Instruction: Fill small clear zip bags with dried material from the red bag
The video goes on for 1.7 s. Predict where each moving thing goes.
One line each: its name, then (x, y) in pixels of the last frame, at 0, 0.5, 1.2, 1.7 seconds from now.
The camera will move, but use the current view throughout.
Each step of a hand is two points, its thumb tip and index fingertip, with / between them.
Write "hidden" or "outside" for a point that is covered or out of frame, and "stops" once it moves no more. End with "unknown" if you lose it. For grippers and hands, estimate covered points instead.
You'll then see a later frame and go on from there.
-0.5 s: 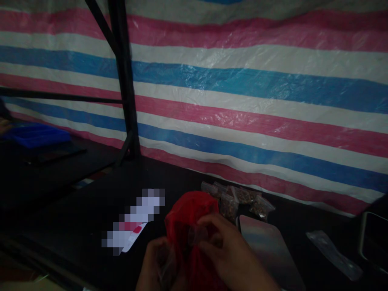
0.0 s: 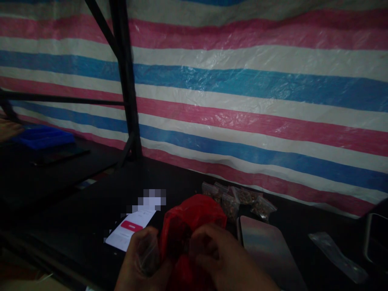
small clear plastic scoop cup: (196, 245) (190, 240) (181, 233) (201, 216)
right hand: (205, 265)/(188, 248) (206, 257)/(185, 233) (194, 240)/(175, 225) (206, 220)/(193, 209)

